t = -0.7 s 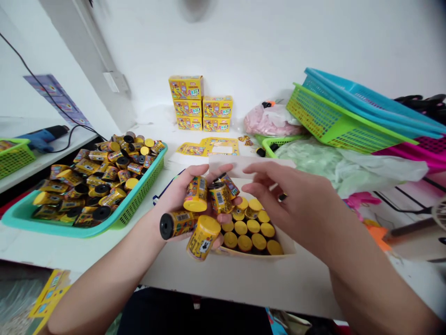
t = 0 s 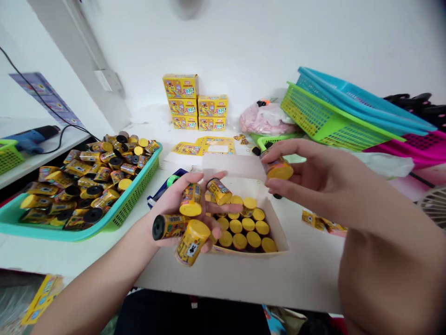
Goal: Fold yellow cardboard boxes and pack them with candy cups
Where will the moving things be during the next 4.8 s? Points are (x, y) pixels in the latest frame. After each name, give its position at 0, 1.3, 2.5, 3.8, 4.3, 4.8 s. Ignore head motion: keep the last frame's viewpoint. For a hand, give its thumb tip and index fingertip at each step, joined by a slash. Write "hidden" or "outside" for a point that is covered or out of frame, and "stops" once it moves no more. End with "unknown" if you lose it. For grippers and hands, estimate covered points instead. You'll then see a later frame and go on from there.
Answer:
yellow-lidded candy cup: (220, 192) (229, 195) hidden hidden hidden hidden
yellow-lidded candy cup: (192, 199) (203, 210) (232, 201) hidden hidden hidden
yellow candy cup with black base: (169, 226) (177, 240) (192, 230) (215, 201) (218, 213) hidden
yellow-lidded candy cup: (192, 242) (202, 260) (216, 244) (234, 196) (255, 193) (242, 218)
left hand: (205, 175)/(229, 173) (216, 183)/(238, 206) (215, 167)/(237, 189) (204, 164)/(205, 159) (223, 221)/(232, 205) (225, 224)/(229, 221)
right hand: (267, 183)/(259, 165) (230, 201)/(225, 184) (245, 208)/(231, 198) (218, 200)/(210, 169) (246, 204)/(246, 198) (247, 222)/(240, 214)

